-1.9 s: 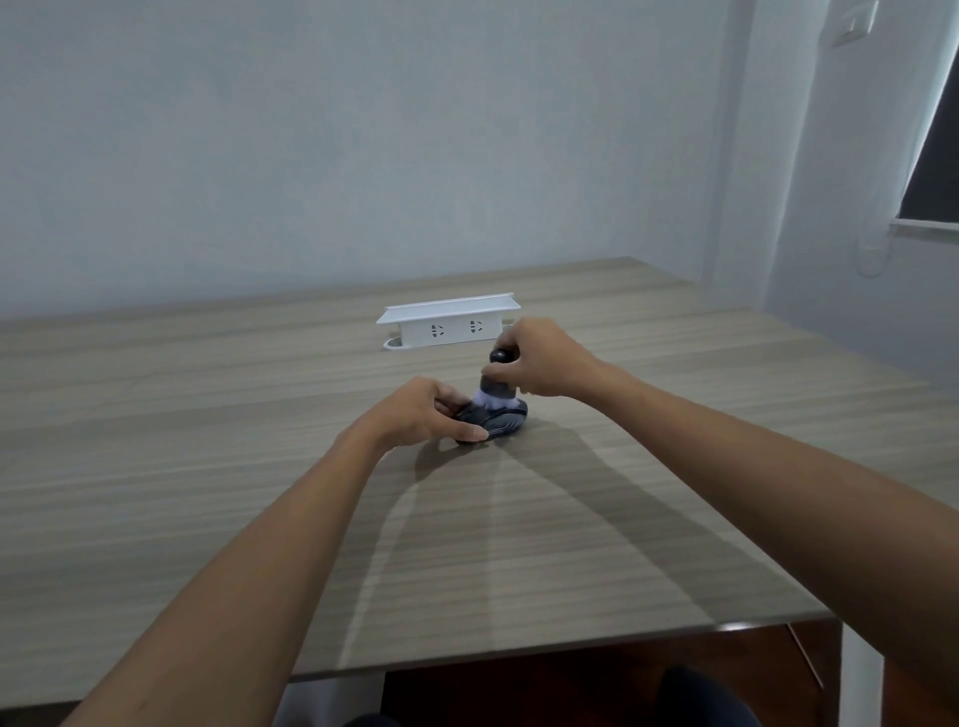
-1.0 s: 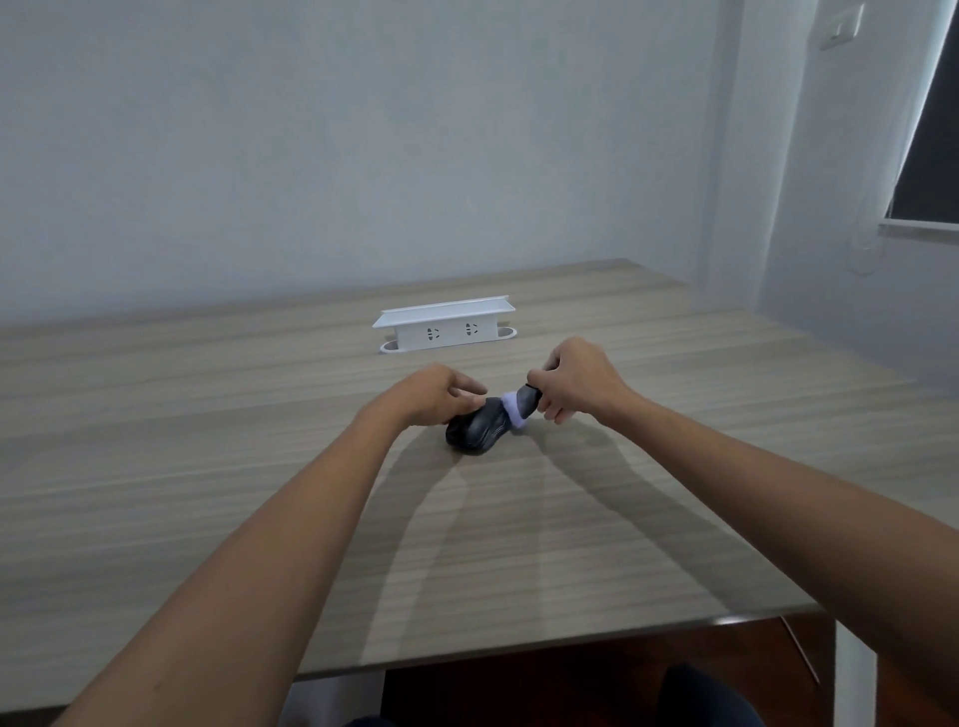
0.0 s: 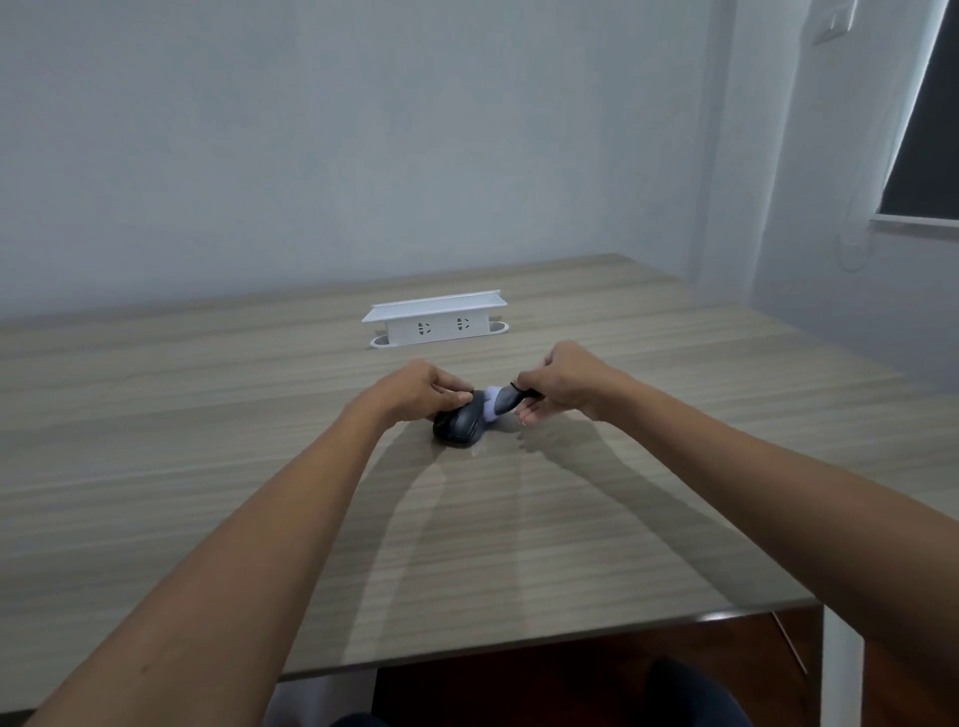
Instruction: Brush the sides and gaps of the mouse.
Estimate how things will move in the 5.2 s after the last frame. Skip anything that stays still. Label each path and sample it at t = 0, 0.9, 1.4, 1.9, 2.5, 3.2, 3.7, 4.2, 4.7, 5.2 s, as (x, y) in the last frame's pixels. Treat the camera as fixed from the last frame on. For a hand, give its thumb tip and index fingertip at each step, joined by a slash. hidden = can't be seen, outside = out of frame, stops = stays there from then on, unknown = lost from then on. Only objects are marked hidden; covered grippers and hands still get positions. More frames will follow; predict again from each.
small dark brush with white bristles: (508, 399) (504, 394) (495, 399) (486, 414) (480, 425) (487, 370) (494, 371) (494, 388) (475, 377) (485, 378)
left hand: (465, 400)/(471, 391) (459, 396)/(464, 387) (460, 396)/(462, 391) (461, 395)/(463, 391) (458, 396)/(460, 394) (457, 396)/(464, 390) (457, 397)/(462, 392) (457, 394)/(460, 392) (423, 402)/(431, 400) (428, 443)/(441, 386)
right hand: (524, 389)/(528, 404) (524, 384)/(511, 401) (511, 397)/(500, 408) (498, 412)/(493, 422) (492, 413)/(495, 422) (496, 369)/(499, 377) (498, 364)/(503, 375) (502, 370)/(502, 384) (479, 370)/(483, 381) (497, 363)/(494, 377)

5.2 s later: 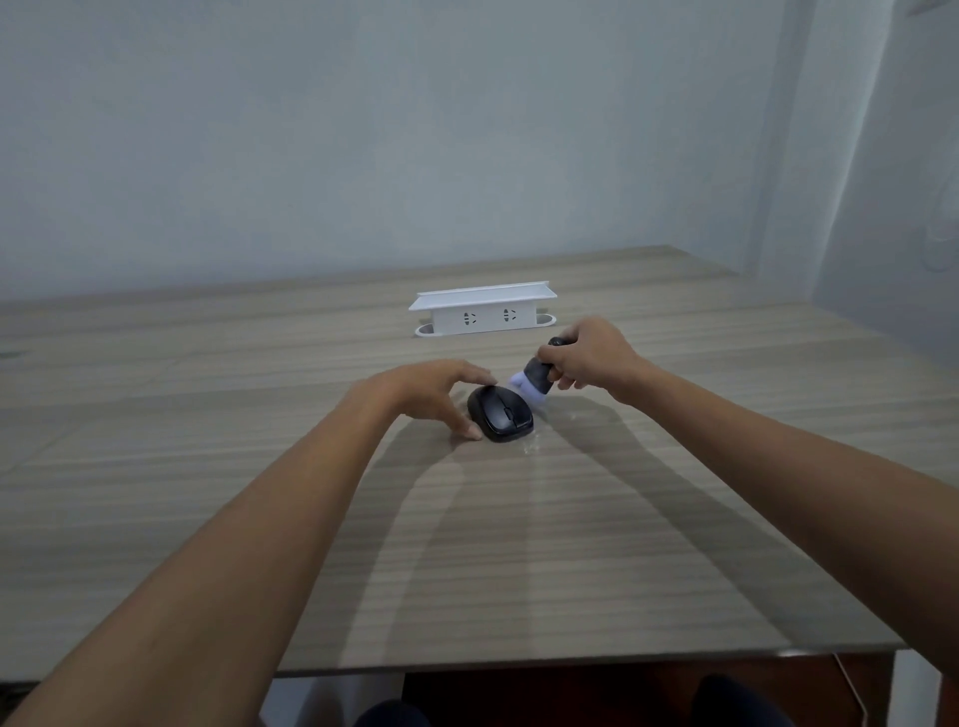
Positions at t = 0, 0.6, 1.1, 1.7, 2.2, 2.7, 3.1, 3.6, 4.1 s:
small dark brush with white bristles: (539, 373) (538, 383) (544, 397) (553, 387) (537, 400) (546, 394) (552, 394) (551, 389) (535, 399)
right hand: (552, 358)/(550, 373) (547, 366)/(548, 380) (548, 381)/(554, 394) (555, 373)/(563, 386) (540, 383)/(547, 392) (546, 383)/(554, 390) (549, 386)/(558, 394) (552, 382)/(557, 387) (532, 386)/(538, 393)

